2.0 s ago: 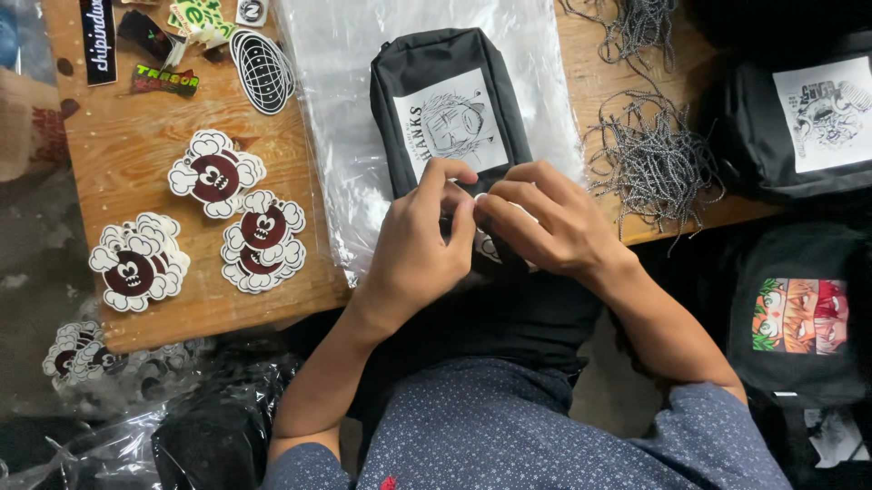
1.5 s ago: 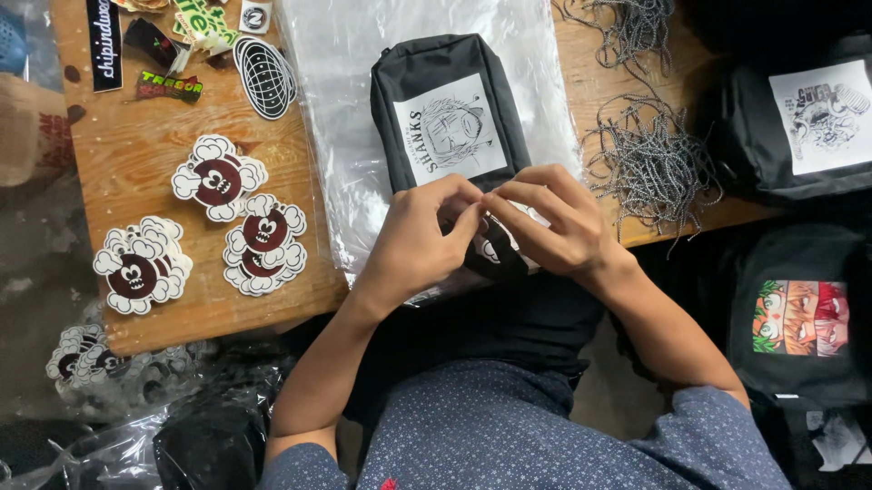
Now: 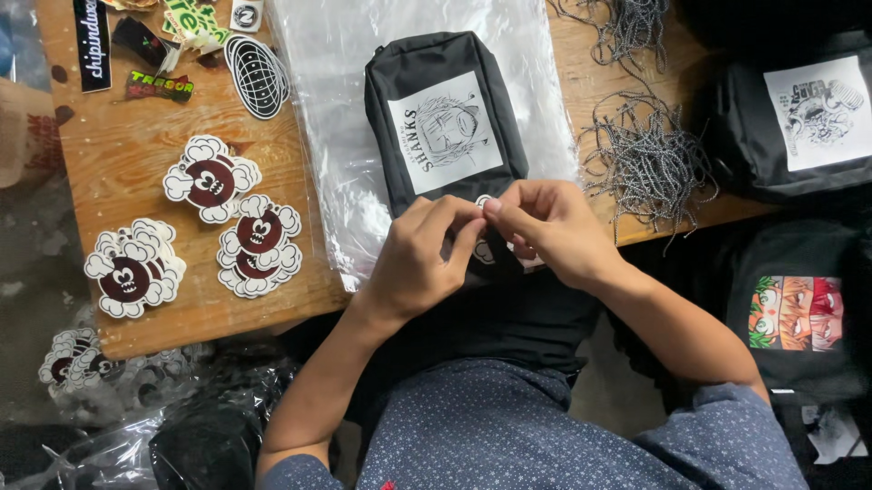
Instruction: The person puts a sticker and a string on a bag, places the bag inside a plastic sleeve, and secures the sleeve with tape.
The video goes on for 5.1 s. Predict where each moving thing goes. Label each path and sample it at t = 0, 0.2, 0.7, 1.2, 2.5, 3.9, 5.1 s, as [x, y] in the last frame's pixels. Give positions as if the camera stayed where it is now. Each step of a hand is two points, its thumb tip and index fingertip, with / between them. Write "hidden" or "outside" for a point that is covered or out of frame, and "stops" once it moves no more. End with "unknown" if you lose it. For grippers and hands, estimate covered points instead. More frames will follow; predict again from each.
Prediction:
skull and crossbones tag: [504, 234] [503, 231] [502, 229] [502, 228] [502, 226] [500, 199] [436, 158]
black-and-white string: [482, 204] [484, 209] [480, 204] hidden [483, 208] [461, 198] [451, 207]
left hand: [482, 217]/[483, 220] [481, 212]/[479, 220] [476, 204]/[475, 217] [486, 209]/[477, 211] [474, 206]/[473, 211] [452, 201]/[450, 207] [477, 216]/[426, 196]
right hand: [488, 205]/[500, 225] [494, 202]/[492, 209] [484, 212]/[487, 220] [493, 208]/[489, 210] [500, 196]/[502, 198] [517, 171]/[507, 166] [495, 126]/[498, 102]

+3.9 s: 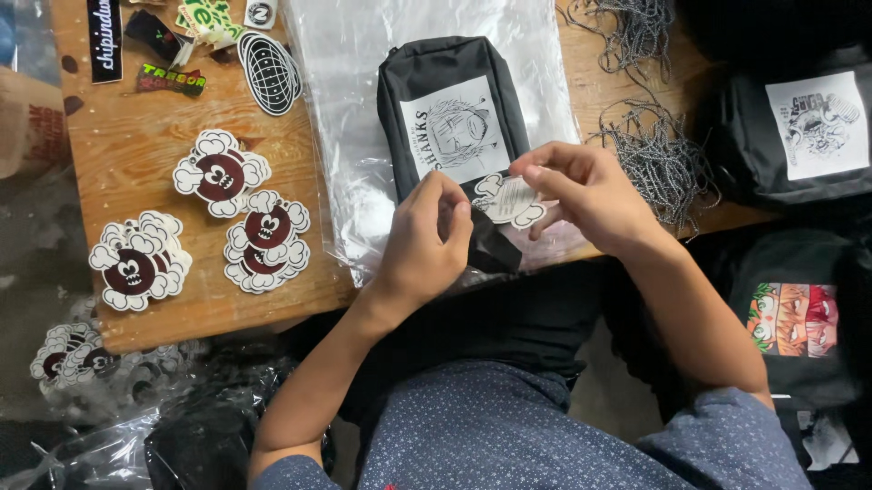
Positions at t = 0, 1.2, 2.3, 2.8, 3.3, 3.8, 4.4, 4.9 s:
black pouch with Shanks print: [452, 136] [452, 136] [458, 104] [555, 149] [613, 262] [567, 320] [545, 223] [513, 187]
skull and crossbones tag: [510, 200] [450, 158] [482, 143] [590, 198] [647, 285] [617, 326] [563, 253] [528, 222]
black-and-white string: [471, 199] [463, 206] [493, 199] [610, 260] [689, 339] [672, 364] [581, 302] [541, 275]
clear plastic sleeve: [436, 122] [436, 122] [436, 122] [436, 122] [433, 118] [436, 113] [438, 108] [443, 103]
left hand: [463, 201]/[461, 207] [489, 216]/[439, 195] [463, 147]/[429, 148] [517, 227]/[498, 227] [445, 230]/[436, 208] [447, 189]/[435, 192] [468, 199]/[468, 194] [467, 217]/[486, 166]
right hand: [526, 173]/[516, 169] [507, 129]/[510, 106] [553, 189]/[591, 128] [612, 195]/[618, 170] [671, 281]/[675, 230] [637, 317]/[619, 280] [578, 252]/[598, 230] [546, 221]/[573, 192]

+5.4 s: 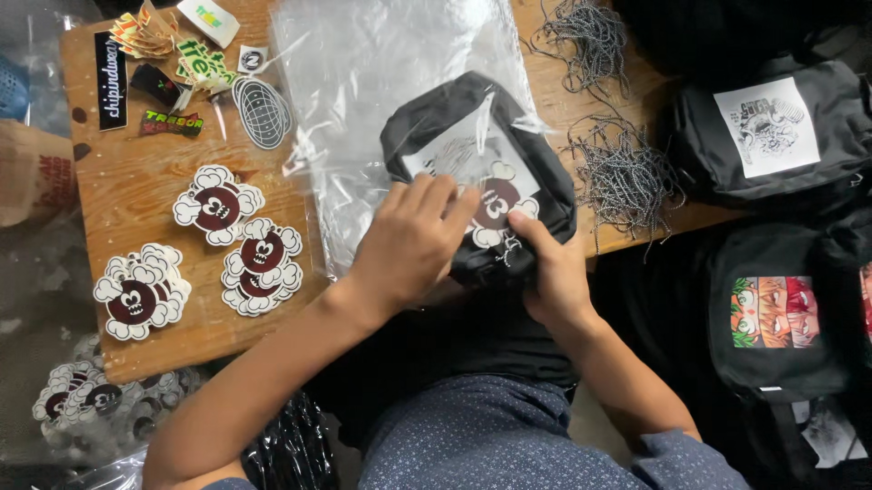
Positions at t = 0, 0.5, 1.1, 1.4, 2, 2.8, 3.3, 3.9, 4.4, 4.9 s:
black pouch with Shanks print: [477, 177] [463, 152] [472, 116] [433, 123] [447, 83] [441, 90] [446, 101] stops
skull and crossbones tag: [496, 204] [476, 183] [474, 134] [440, 143] [466, 91] [460, 107] [453, 127] stops
black-and-white string: [510, 249] [491, 217] [467, 176] [423, 187] [455, 131] [449, 143] [440, 156] [440, 156] hidden hidden
left hand: [446, 215]/[474, 186] [472, 235]/[498, 218] [356, 247]/[362, 211] [364, 234]/[345, 197] [354, 258]/[353, 249] [342, 257]/[338, 272] [324, 252]/[319, 268] [366, 311]/[338, 279] [172, 244]/[169, 241] [135, 136]/[135, 137]
right hand: [510, 205]/[523, 192] [490, 193]/[496, 190] [482, 143]/[488, 149] [445, 148]/[457, 162] [490, 94]/[475, 112] [479, 143]/[487, 150] [479, 185]/[504, 160] [502, 301]/[509, 294] [264, 191]/[275, 187] [177, 104]/[145, 85]

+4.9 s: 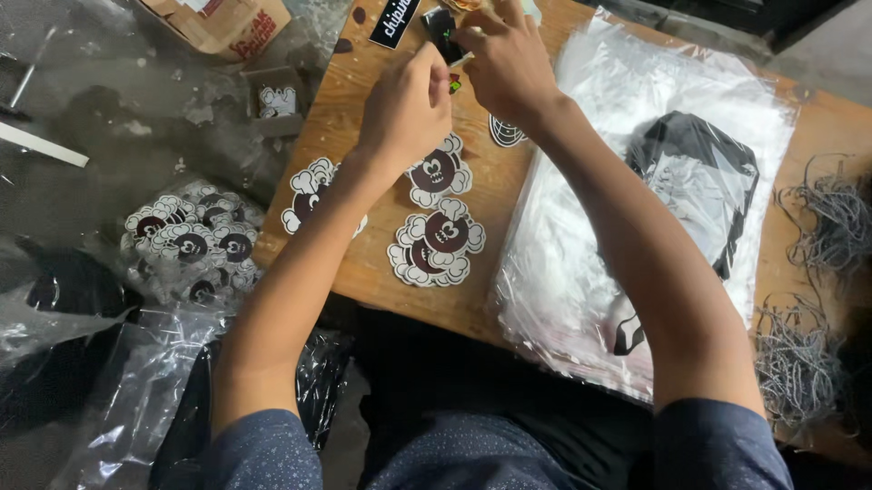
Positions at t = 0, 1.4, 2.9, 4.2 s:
clear plastic sleeve: [647, 211] [643, 225] [670, 226] [645, 223]
black sticker with cherry design: [444, 34] [810, 418] [776, 257] [804, 255]
left hand: [437, 84]/[438, 86] [659, 376]/[678, 333] [767, 361]/[750, 357] [569, 335]/[606, 310]
right hand: [464, 68]/[453, 37] [763, 455]/[788, 431] [652, 271]/[738, 252] [693, 417]/[732, 426]

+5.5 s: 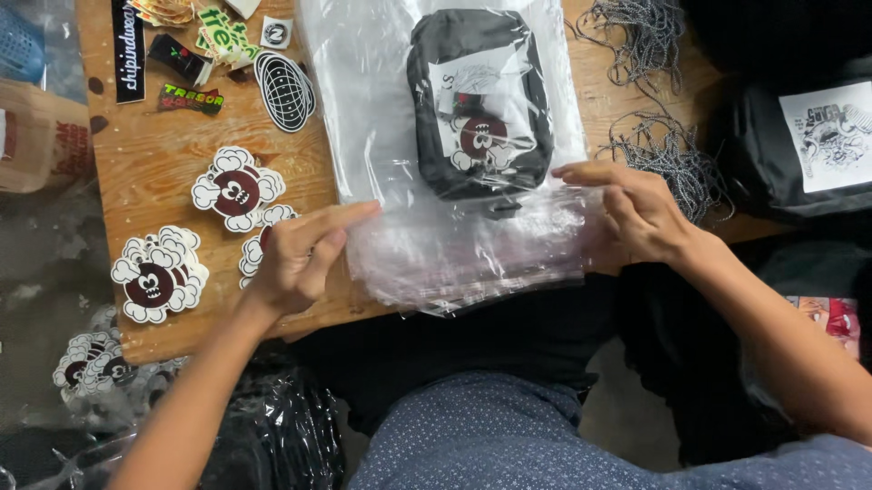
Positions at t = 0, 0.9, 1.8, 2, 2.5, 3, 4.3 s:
black pouch with Shanks print: [480, 105] [480, 105] [480, 105] [480, 105] [480, 105] [465, 107] [445, 89]
clear plastic sleeve: [447, 106] [438, 93] [434, 91] [431, 92] [434, 93] [439, 94] [425, 79]
left hand: [339, 233]/[377, 213] [333, 153]/[346, 175] [346, 153]/[342, 175] [342, 154]/[343, 181] [337, 158]/[337, 187] [385, 169]/[369, 138] [460, 149]/[423, 56]
right hand: [615, 182]/[560, 173] [566, 94]/[561, 124] [546, 96]/[563, 122] [542, 96]/[562, 121] [533, 127]/[565, 103] [478, 190]/[475, 120] [472, 143]/[445, 105]

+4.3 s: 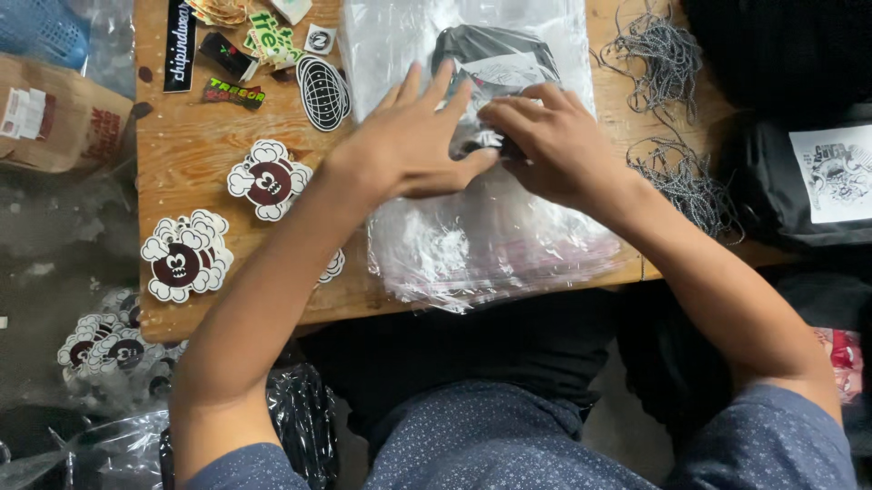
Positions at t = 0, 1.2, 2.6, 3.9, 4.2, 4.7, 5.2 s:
black pouch with Shanks print: [493, 93] outside outside hidden hidden hidden hidden
clear plastic sleeve: [470, 84] outside outside hidden hidden hidden hidden
black pouch with Gear 5 print: [820, 180] [820, 180] [820, 180] [820, 180] [816, 189] [842, 204] [548, 145]
left hand: [501, 150]/[471, 64] outside outside [650, 254]/[638, 249] [817, 181]/[751, 171] [846, 177]/[822, 170] [470, 182]/[513, 164]
right hand: [506, 148]/[485, 111] [113, 467]/[114, 428] outside/[105, 471] [780, 201]/[789, 191] outside outside [489, 283]/[483, 172]

